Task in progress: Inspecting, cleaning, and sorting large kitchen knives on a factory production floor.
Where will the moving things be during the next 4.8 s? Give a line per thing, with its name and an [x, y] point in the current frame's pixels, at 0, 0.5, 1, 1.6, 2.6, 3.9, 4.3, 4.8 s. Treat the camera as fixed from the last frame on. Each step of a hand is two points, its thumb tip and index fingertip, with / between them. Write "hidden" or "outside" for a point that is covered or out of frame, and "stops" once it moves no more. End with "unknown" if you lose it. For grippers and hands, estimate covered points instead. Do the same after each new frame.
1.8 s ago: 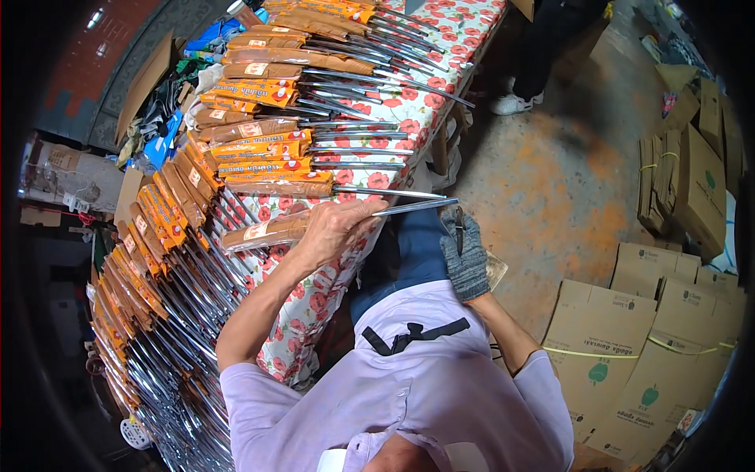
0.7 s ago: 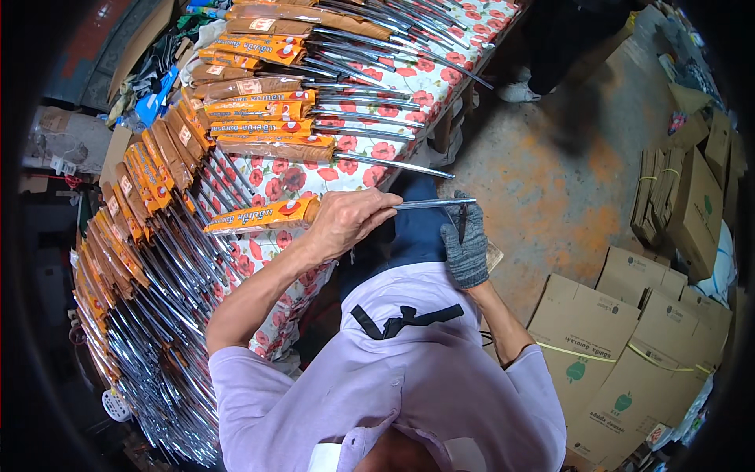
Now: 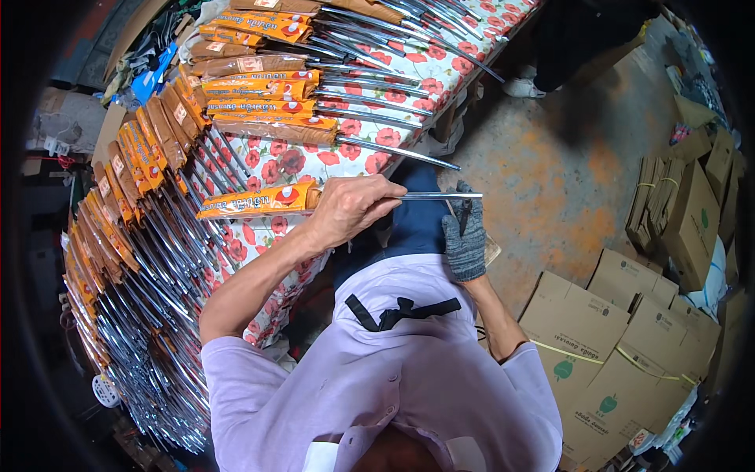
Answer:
large knife with orange sleeve and steel handle: [336, 197] [340, 200] [340, 198] [338, 199] [202, 150] hidden hidden hidden
large knife with orange sleeve and steel handle: [334, 135] [334, 135] [334, 135] [334, 135] [334, 135] [366, 150] stops
small dark scraping blade: [464, 217] [459, 216] [455, 216] [454, 222] [442, 230] [484, 206] [481, 201] [481, 195]
left hand: [395, 204]/[399, 193] [393, 204]/[395, 193] [392, 202]/[393, 193] [388, 207]/[395, 198] [227, 184]/[238, 174] [463, 178]/[469, 170] [464, 174]/[466, 165] [464, 166]/[466, 160]
right hand: [443, 216]/[464, 186] [440, 218]/[458, 184] [435, 220]/[450, 186] [434, 225]/[447, 205] [433, 230]/[438, 214] [466, 203]/[487, 187] [463, 198]/[483, 180] [464, 190]/[488, 171]

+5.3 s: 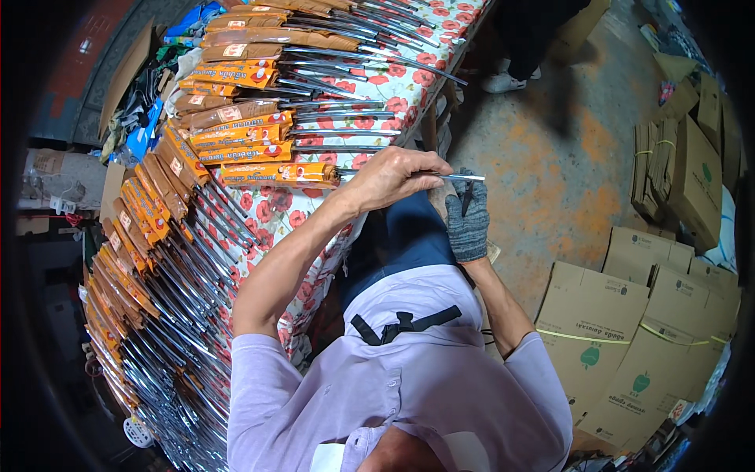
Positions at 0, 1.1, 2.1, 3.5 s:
large knife with orange sleeve and steel handle: [343, 175] [324, 186] hidden hidden
large knife with orange sleeve and steel handle: [295, 150] [295, 150] [294, 150] [327, 220]
small dark scraping blade: [466, 199] hidden [431, 213] [441, 219]
left hand: [441, 184]/[448, 172] [413, 230]/[420, 219] [355, 162]/[360, 144] [406, 212]/[407, 202]
right hand: [445, 197]/[466, 173] [450, 215]/[457, 199] [418, 220]/[429, 199] [425, 221]/[435, 197]

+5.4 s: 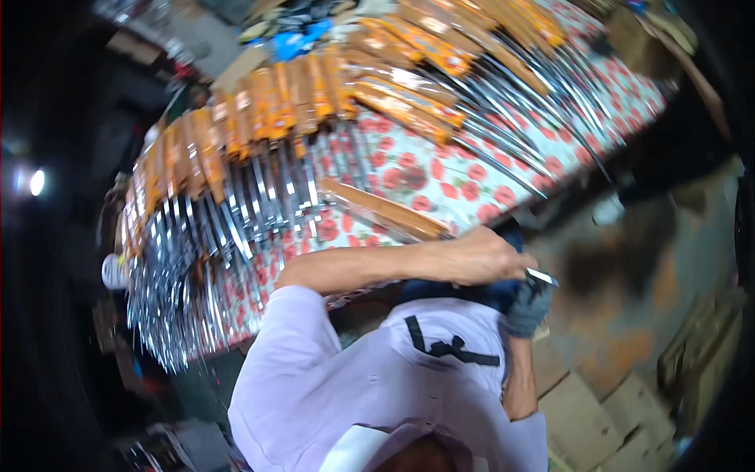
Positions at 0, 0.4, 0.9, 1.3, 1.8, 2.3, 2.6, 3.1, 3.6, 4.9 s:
large knife with orange sleeve and steel handle: [446, 232] [353, 144] hidden hidden hidden hidden hidden hidden hidden hidden
large knife with orange sleeve and steel handle: [446, 133] [446, 133] [446, 133] [451, 140] [492, 203] [489, 208] [491, 209] [490, 210] [490, 211] [478, 206]
small dark scraping blade: hidden [524, 287] [517, 279] [533, 276] [561, 281] [561, 286] [561, 287] [559, 290] [555, 287] hidden
left hand: [514, 278]/[526, 265] [398, 219]/[413, 213] [323, 179]/[339, 169] [503, 182]/[515, 171] [548, 248]/[557, 242] [542, 253]/[547, 246] [545, 256]/[549, 250] [548, 264]/[556, 256] [545, 261]/[553, 255] [535, 266]/[555, 258]
right hand: [525, 279]/[532, 271] [514, 282]/[529, 269] [505, 274]/[513, 266] [520, 271]/[535, 262] [550, 274]/[564, 266] [550, 274]/[569, 263] [550, 274]/[569, 265] [550, 276]/[568, 268] [546, 274]/[564, 264] [545, 276]/[556, 275]

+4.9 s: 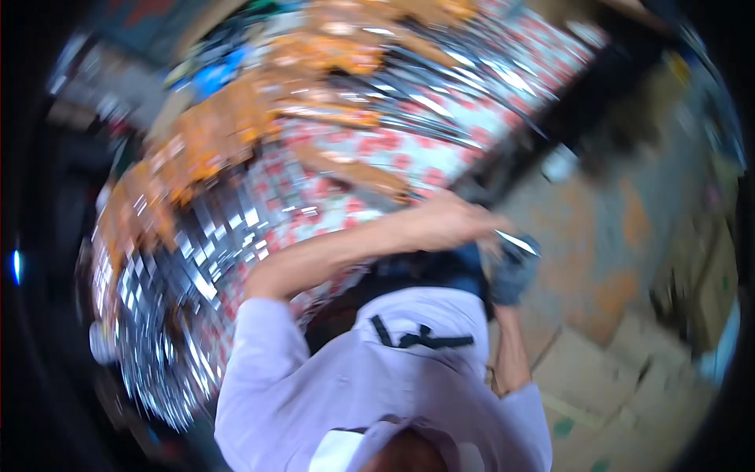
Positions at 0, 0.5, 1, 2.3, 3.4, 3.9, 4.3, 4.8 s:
large knife with orange sleeve and steel handle: [407, 195] [251, 150] hidden hidden hidden hidden hidden hidden
large knife with orange sleeve and steel handle: [375, 119] [375, 119] [375, 119] [418, 191] [419, 202] [419, 203] [419, 205] [369, 191]
small dark scraping blade: hidden [486, 249] [483, 235] [513, 247] [511, 252] [508, 251] [507, 256] [489, 246]
left hand: [479, 238]/[497, 226] [289, 205]/[292, 200] [303, 181]/[314, 163] [475, 216]/[476, 206] [482, 228]/[485, 218] [479, 227]/[485, 217] [479, 231]/[485, 222] [423, 244]/[441, 236]
right hand: [496, 246]/[508, 242] [473, 246]/[482, 235] [466, 236]/[476, 221] [497, 243]/[517, 228] [493, 245]/[515, 226] [492, 245]/[509, 228] [493, 247]/[505, 238] [484, 248]/[495, 235]

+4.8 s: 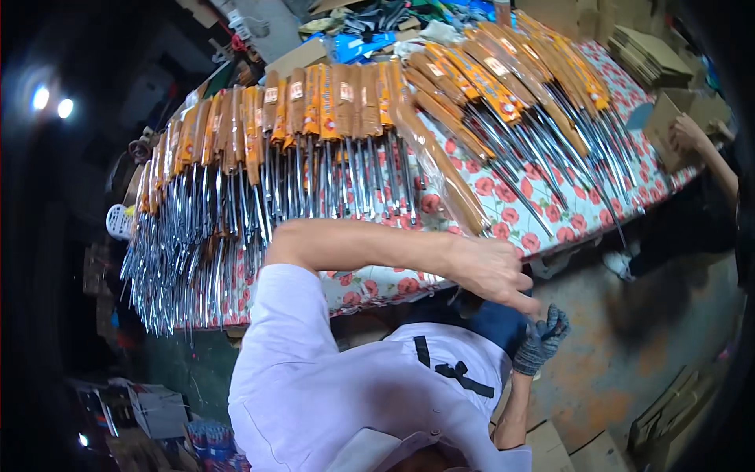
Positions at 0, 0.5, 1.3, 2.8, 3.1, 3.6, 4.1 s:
large knife with orange sleeve and steel handle: [481, 229] [313, 134] hidden hidden hidden hidden hidden
large knife with orange sleeve and steel handle: [486, 157] [486, 157] [499, 190] [519, 247] [518, 246] [498, 203] [361, 120]
small dark scraping blade: [540, 319] [528, 306] [554, 329] [565, 334] [564, 333] [539, 322] [514, 312]
left hand: [507, 296]/[525, 295] [323, 165]/[333, 162] [527, 230]/[543, 227] [558, 297]/[567, 294] [556, 297]/[568, 292] [513, 228]/[533, 220] [368, 140]/[380, 140]
right hand: [537, 318]/[550, 311] [515, 303]/[529, 293] [544, 326]/[554, 323] [561, 322]/[570, 320] [559, 320]/[567, 320] [570, 333]/[566, 334] [504, 310]/[516, 297]

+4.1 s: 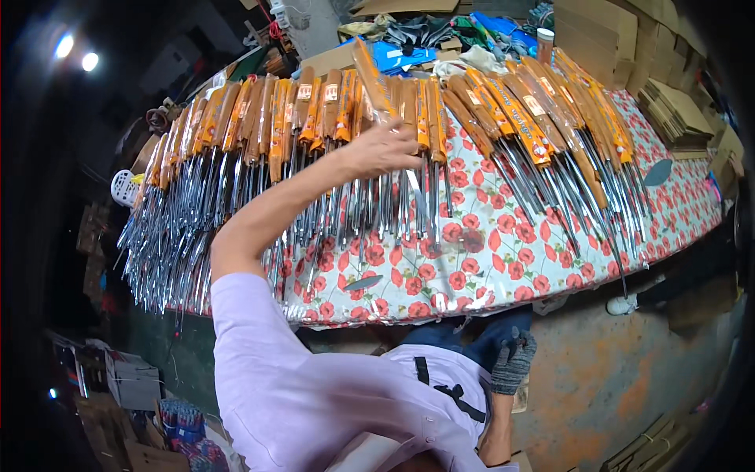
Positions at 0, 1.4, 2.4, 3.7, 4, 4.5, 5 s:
large knife with orange sleeve and steel handle: [488, 152] [528, 208] [514, 286] [525, 284] stops
small dark scraping blade: [513, 346] [547, 352] [544, 374] [552, 368] stops
left hand: [402, 159]/[414, 161] [526, 233]/[554, 237] [527, 307]/[539, 313] [534, 305]/[546, 306] stops
right hand: [504, 343]/[516, 332] [540, 345]/[552, 340] [538, 364]/[557, 361] [544, 355]/[567, 352] [545, 354]/[569, 351] [553, 354]/[572, 353] [552, 356]/[565, 356]

